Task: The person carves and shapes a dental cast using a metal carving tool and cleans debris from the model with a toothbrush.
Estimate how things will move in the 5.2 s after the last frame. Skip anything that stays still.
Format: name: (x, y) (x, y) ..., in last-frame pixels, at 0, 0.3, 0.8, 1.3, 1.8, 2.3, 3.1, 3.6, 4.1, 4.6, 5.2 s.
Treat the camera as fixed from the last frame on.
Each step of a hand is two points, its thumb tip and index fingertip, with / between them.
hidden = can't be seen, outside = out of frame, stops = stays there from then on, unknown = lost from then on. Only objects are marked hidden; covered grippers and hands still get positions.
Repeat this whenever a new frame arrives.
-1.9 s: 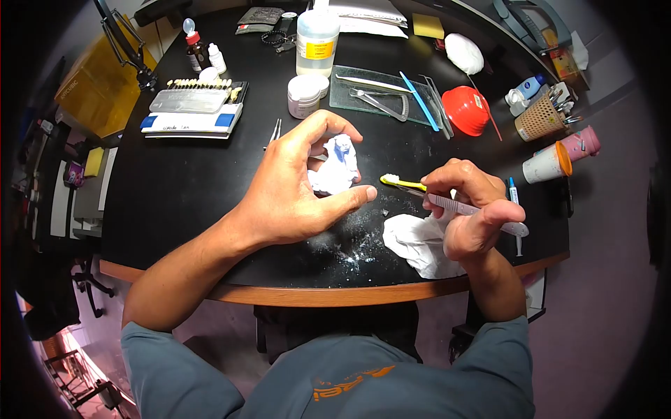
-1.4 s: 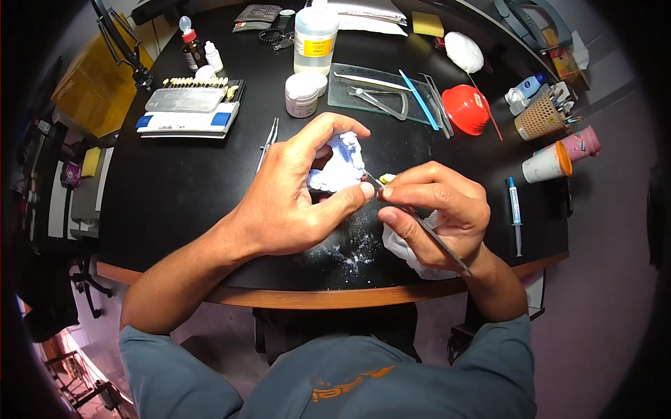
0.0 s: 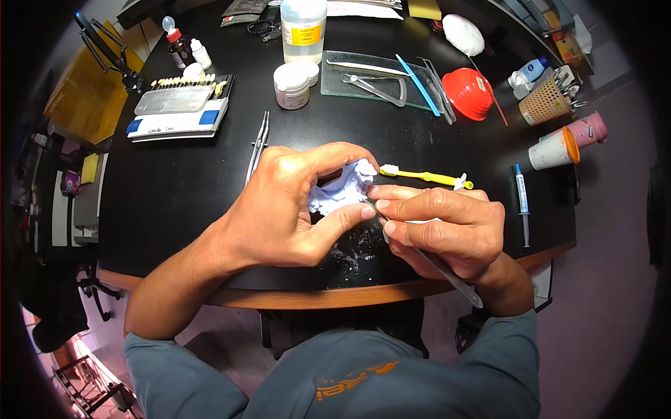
metal carving tool: (425, 252) (426, 253) (436, 261) (435, 261) (435, 262) (435, 250) (438, 253) (446, 258) (449, 253) (442, 252) (441, 243)
left hand: (357, 212)/(363, 176) (358, 215)/(361, 179) (357, 225)/(362, 189) (358, 224)/(365, 188) (361, 226)/(366, 190) (357, 218)/(363, 172) (365, 223)/(350, 187) (372, 234)/(358, 194) (375, 244)/(356, 186) (374, 244)/(361, 191) (369, 233)/(355, 187)
right hand: (386, 228)/(398, 229) (386, 233)/(395, 231) (388, 247)/(395, 238) (391, 246)/(397, 237) (390, 249)/(397, 237) (392, 239)/(399, 232) (393, 239)/(398, 234) (395, 250)/(402, 240) (399, 246)/(408, 239) (396, 246)/(407, 239) (398, 238)/(398, 229)

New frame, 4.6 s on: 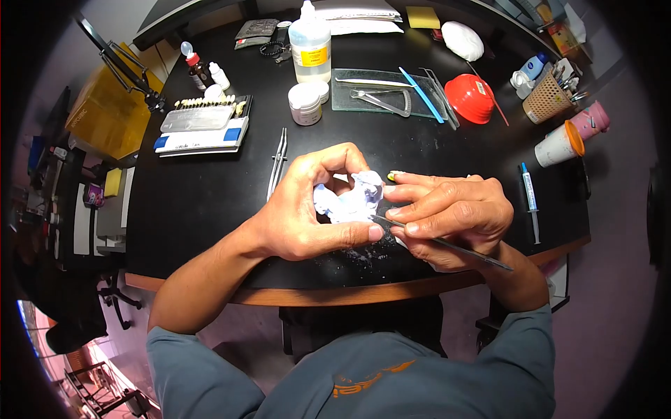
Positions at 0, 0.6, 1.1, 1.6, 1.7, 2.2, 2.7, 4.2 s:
metal carving tool: (440, 242) (441, 235) (441, 236) (440, 233) (440, 231) (423, 247) stops
left hand: (380, 237)/(367, 192) (376, 229)/(363, 190) (382, 237)/(369, 196) (377, 238)/(384, 165) (377, 224)/(382, 164) (362, 172)/(374, 188) (364, 176)/(375, 192) (366, 172)/(382, 194)
right hand: (400, 239)/(407, 230) (403, 233)/(401, 224) (401, 234)/(404, 224) (396, 219)/(404, 214) (394, 220)/(403, 213) (385, 234)/(391, 232) stops

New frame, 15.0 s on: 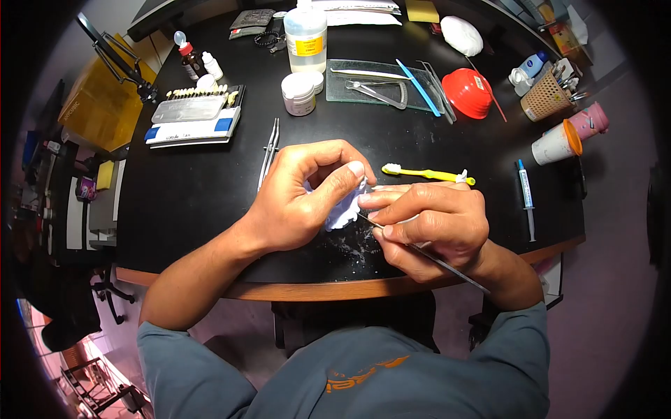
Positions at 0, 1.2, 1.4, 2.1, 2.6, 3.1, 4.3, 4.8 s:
left hand: (360, 171)/(365, 185) (359, 173)/(365, 186) (358, 173)/(364, 186) (360, 174)/(364, 188) (356, 171)/(363, 183) (356, 168)/(361, 176) (358, 165)/(376, 178) (354, 161)/(377, 181)

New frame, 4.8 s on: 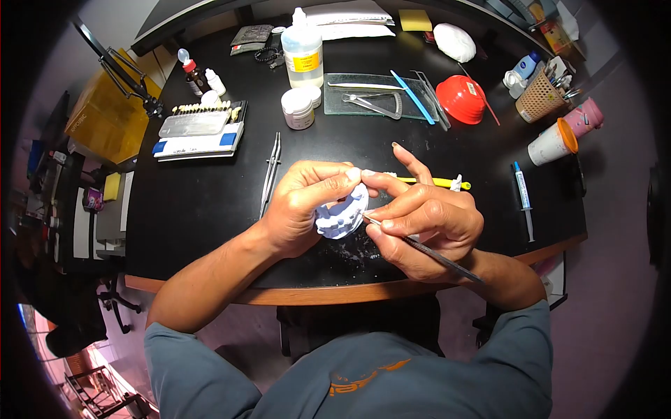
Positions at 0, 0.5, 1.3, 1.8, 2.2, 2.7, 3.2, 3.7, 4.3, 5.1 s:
pale blue dental cast: (342, 213) (339, 217) (338, 214) (338, 207) (305, 179) (308, 163) (316, 174) (327, 192) (322, 180) (329, 184)
metal carving tool: (420, 247) (420, 255) (414, 247) (408, 250) (471, 160) (422, 171) (416, 168) (395, 184) (393, 176) (387, 197)
yellow toothbrush: (429, 181) (429, 181) (429, 181) (429, 181) (429, 181) (418, 181) (409, 174) (375, 191) (372, 179) (371, 198)
left hand: (348, 171)/(371, 189) (355, 184)/(370, 188) (357, 184)/(369, 188) (352, 179)/(360, 179) (328, 165)/(332, 160) (321, 135)/(329, 141) (296, 130)/(336, 152) (307, 154)/(347, 169) (288, 121)/(340, 152) (290, 128)/(346, 158)
right hand: (373, 234)/(385, 235) (378, 239)/(386, 244) (373, 237)/(383, 241) (374, 225)/(381, 232) (428, 136)/(427, 148) (419, 163)/(428, 167) (419, 176)/(416, 173) (400, 193)/(395, 187) (396, 187)/(390, 181) (398, 201)/(394, 197)

